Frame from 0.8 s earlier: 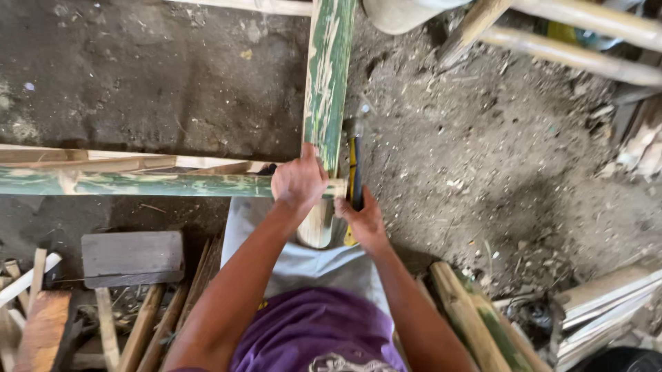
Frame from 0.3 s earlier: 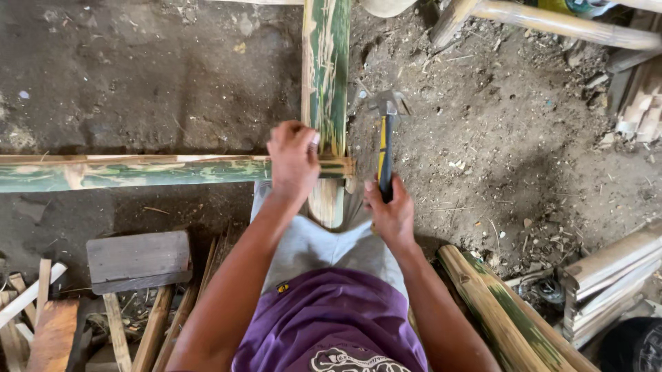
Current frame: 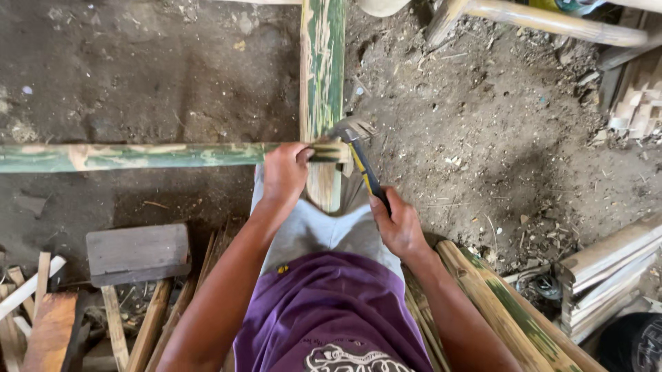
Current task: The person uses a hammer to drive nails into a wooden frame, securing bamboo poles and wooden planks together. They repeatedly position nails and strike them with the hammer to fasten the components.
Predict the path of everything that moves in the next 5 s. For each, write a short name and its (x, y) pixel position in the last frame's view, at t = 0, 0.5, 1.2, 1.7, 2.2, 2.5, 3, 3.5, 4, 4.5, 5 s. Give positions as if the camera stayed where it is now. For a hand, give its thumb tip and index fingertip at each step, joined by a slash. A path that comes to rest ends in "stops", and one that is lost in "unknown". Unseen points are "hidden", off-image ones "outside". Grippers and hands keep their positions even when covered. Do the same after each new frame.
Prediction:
claw hammer with yellow and black handle: (365, 170) (359, 184) (363, 176) (386, 176) (375, 177) (373, 177) (379, 193) (383, 164) (372, 138) (371, 138) (371, 128)
narrow green bamboo pole: (174, 156) (171, 161) (175, 158) (184, 162) (180, 160) (185, 161) (183, 173) (185, 169) (187, 170) (189, 165) (195, 154)
left hand: (313, 151)/(313, 143) (319, 156)/(312, 157) (314, 165)/(311, 159) (330, 169)/(330, 155) (329, 138)/(328, 138) (329, 147)/(328, 144) (320, 157)/(331, 154) (332, 173)/(330, 147) (301, 178)/(297, 165) stops
right hand: (375, 195)/(377, 195) (369, 212)/(379, 211) (375, 211)/(379, 210) (390, 209)/(395, 214) (383, 212)/(382, 225) (382, 212)/(384, 225) (386, 224)/(390, 228) (379, 203)/(391, 209) (352, 168)/(359, 162) (346, 167)/(355, 161) (347, 162)/(360, 154)

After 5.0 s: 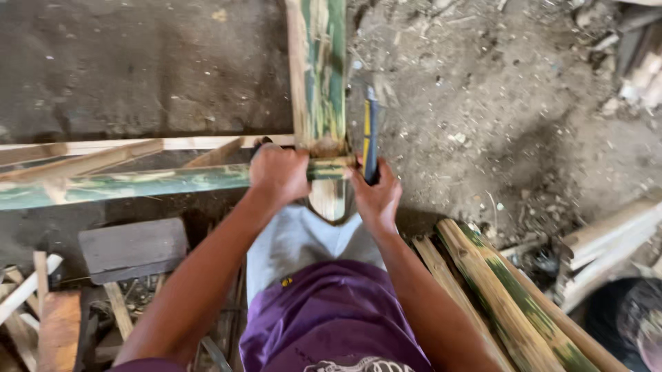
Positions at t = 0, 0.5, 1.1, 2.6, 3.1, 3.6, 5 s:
claw hammer with yellow and black handle: (370, 136) (373, 147) (369, 144) (391, 211) (391, 218) (390, 217) (360, 202)
narrow green bamboo pole: (178, 181) (167, 197) (166, 192) (165, 188) (170, 192) (168, 192) (156, 186)
right hand: (346, 175)/(359, 164) (347, 176)/(357, 168) (345, 175)/(355, 167) (403, 215)/(389, 236) (401, 219)/(389, 240) (402, 219)/(390, 240) (374, 228)/(381, 222)

